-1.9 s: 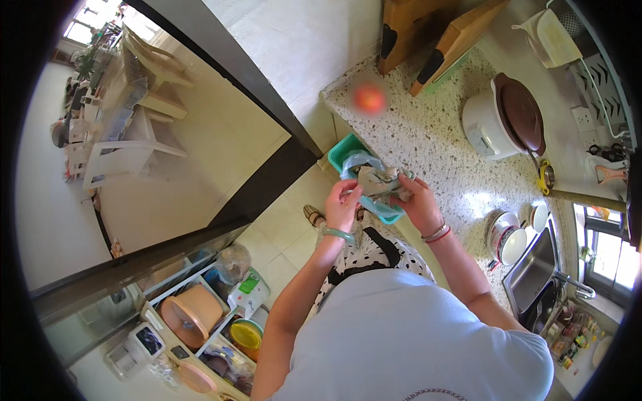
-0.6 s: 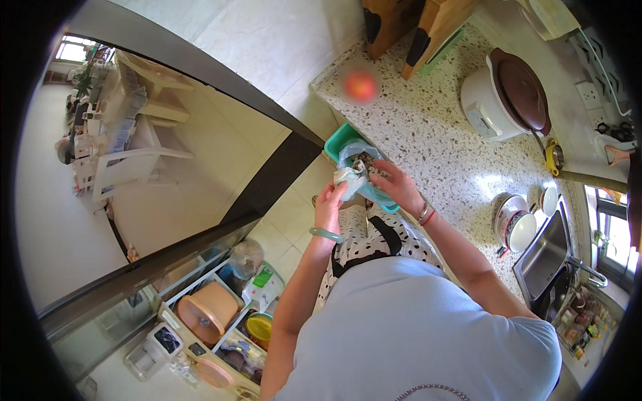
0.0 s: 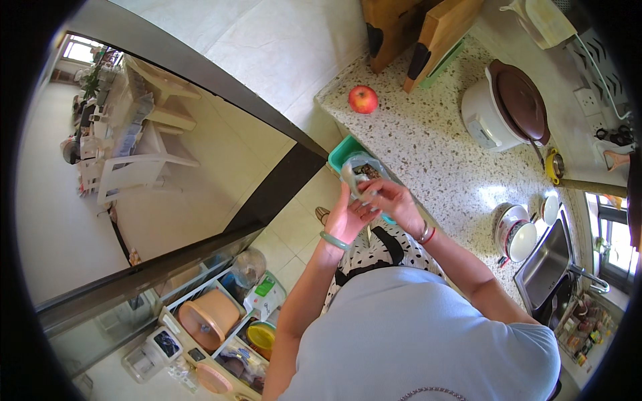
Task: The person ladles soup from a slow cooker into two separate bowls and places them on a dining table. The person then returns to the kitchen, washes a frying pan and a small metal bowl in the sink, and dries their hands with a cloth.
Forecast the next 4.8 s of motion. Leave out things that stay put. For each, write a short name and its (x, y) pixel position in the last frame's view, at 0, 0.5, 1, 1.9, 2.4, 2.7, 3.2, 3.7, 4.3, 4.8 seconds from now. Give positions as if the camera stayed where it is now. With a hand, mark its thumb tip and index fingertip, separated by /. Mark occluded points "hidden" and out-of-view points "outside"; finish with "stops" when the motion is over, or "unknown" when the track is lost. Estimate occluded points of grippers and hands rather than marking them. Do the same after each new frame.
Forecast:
grey-white cleaning cloth: (353, 186) (362, 196) (361, 198) (406, 148) (396, 106) (394, 113) (418, 141) (397, 134) (384, 139) (384, 139)
left hand: (343, 185)/(364, 187) (345, 182)/(367, 189) (353, 183)/(366, 183) (397, 190)/(392, 173) (391, 187)/(391, 177) (382, 192)/(386, 186) (370, 193)/(379, 187) (346, 181)/(361, 176) (231, 206)/(245, 190) (181, 217)/(182, 207)
right hand: (372, 195)/(367, 193) (369, 178)/(364, 173) (369, 209)/(366, 185) (401, 153)/(411, 128) (388, 121)/(392, 104) (391, 126)/(391, 109) (418, 158)/(415, 146) (396, 144)/(391, 137) (283, 153)/(257, 172) (188, 166)/(178, 192)

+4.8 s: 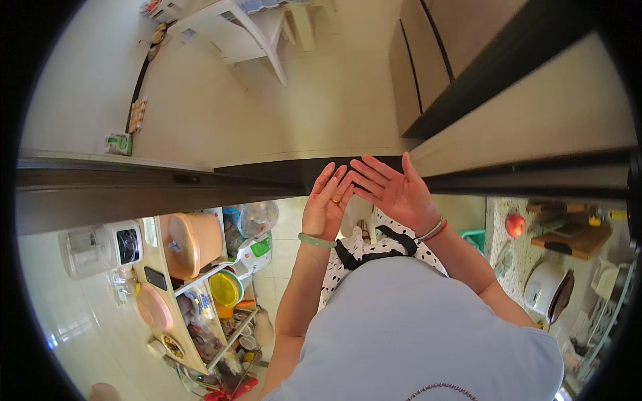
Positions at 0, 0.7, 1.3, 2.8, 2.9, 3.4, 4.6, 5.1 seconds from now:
left hand: (332, 180)/(332, 163) (281, 77)/(261, 71) (223, 59)/(205, 58) (135, 69)/(127, 71) (132, 70)/(125, 71) (116, 79)/(117, 79) (95, 94)/(96, 93) (94, 102)/(94, 102)
right hand: (409, 152)/(364, 157) (313, 37)/(285, 56) (247, 24)/(227, 44) (146, 49)/(137, 62) (143, 51)/(135, 64) (127, 56)/(120, 67) (100, 73)/(92, 82) (94, 77)/(88, 88)

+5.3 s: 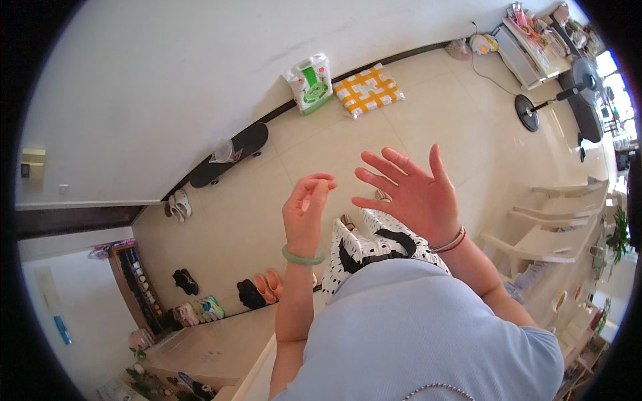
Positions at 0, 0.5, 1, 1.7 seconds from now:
left hand: (325, 186)/(331, 195) (317, 152)/(336, 186) (329, 155)/(354, 176) (329, 150)/(329, 150)
right hand: (437, 146)/(384, 148) (393, 147)/(378, 156) (376, 166)/(371, 158) (391, 95)/(343, 122)

